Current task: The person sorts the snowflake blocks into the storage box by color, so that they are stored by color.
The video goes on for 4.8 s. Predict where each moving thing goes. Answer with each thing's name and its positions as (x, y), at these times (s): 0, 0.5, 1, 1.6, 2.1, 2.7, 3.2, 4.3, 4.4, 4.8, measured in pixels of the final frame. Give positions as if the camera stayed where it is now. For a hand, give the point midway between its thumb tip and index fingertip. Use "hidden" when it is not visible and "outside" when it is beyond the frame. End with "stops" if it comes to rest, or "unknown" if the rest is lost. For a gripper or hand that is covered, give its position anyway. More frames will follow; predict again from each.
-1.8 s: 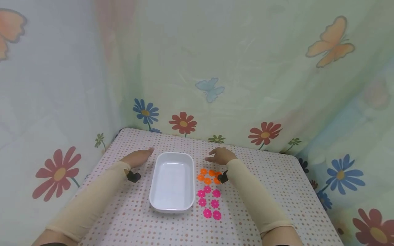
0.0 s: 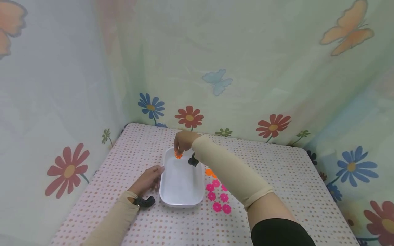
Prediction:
orange snowflake block: (186, 164) (173, 163) stops
orange snowflake block: (219, 167) (219, 167) (219, 167) (219, 167) (219, 165) (202, 150) (178, 162) (179, 166) stops

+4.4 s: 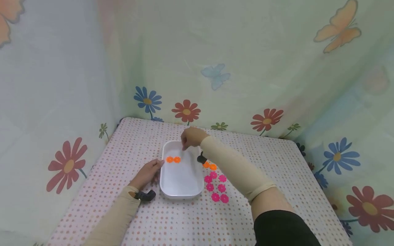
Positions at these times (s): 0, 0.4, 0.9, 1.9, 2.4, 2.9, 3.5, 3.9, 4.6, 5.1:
orange snowflake block: (223, 161) (223, 161) (224, 160) (183, 157) (184, 161) stops
orange snowflake block: (222, 166) (222, 166) (222, 166) hidden hidden hidden (222, 167) (218, 161) (169, 166) (169, 168)
right hand: (194, 149) (233, 155) (233, 161) (191, 155) (195, 157) (198, 153) (231, 168) (226, 160) (179, 164) (181, 164)

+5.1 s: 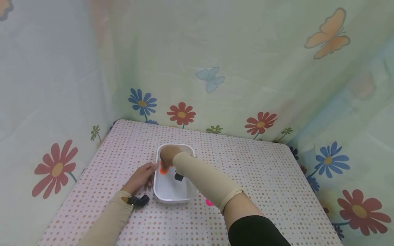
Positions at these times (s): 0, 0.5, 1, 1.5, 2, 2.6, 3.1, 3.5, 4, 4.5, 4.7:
orange snowflake block: (201, 169) (201, 169) (201, 168) (196, 152) (171, 169) stops
orange snowflake block: (207, 171) (207, 171) (207, 171) (207, 171) (207, 171) (207, 171) (207, 171) (207, 170) (178, 158) (179, 169) (179, 169)
right hand: (175, 167) (202, 154) (209, 168) (200, 153) (178, 165) (180, 162) (216, 166) (216, 169) (189, 158) (188, 166) (188, 163)

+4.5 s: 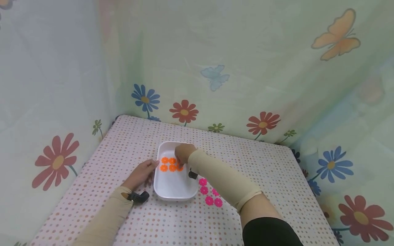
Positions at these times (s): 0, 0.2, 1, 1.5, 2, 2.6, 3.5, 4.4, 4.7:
pink snowflake block: (209, 178) (209, 178) (210, 177) (169, 159) (162, 175) stops
pink snowflake block: (203, 182) (203, 182) (203, 182) (203, 182) (203, 182) (203, 182) (196, 152) (171, 176) (172, 175)
right hand: (189, 165) (190, 162) (219, 177) (180, 159) (174, 171) (209, 167) (202, 157) (179, 174) (190, 165)

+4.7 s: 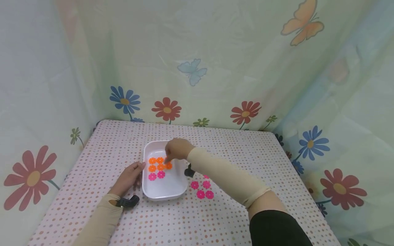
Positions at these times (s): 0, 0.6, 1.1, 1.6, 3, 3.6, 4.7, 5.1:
pink snowflake block: (206, 176) (206, 174) (180, 160) (169, 171) stops
pink snowflake block: (195, 184) (195, 184) (195, 184) (195, 184) (193, 184) (156, 177) (152, 183) (152, 183)
right hand: (178, 162) (215, 175) (189, 161) (177, 169) (204, 183) (166, 174) (204, 169) (215, 183)

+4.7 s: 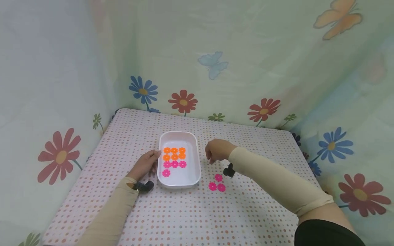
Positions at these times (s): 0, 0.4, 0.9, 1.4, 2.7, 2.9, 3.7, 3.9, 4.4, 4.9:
pink snowflake block: (219, 178) (219, 177) (213, 162) (175, 168) stops
pink snowflake block: (212, 187) (212, 187) (212, 187) (212, 187) (212, 185) (212, 184) (182, 169) stops
right hand: (217, 164) (228, 178) (221, 163) (185, 166) (224, 187) (224, 184) (192, 167) (193, 166) (205, 160) (232, 188)

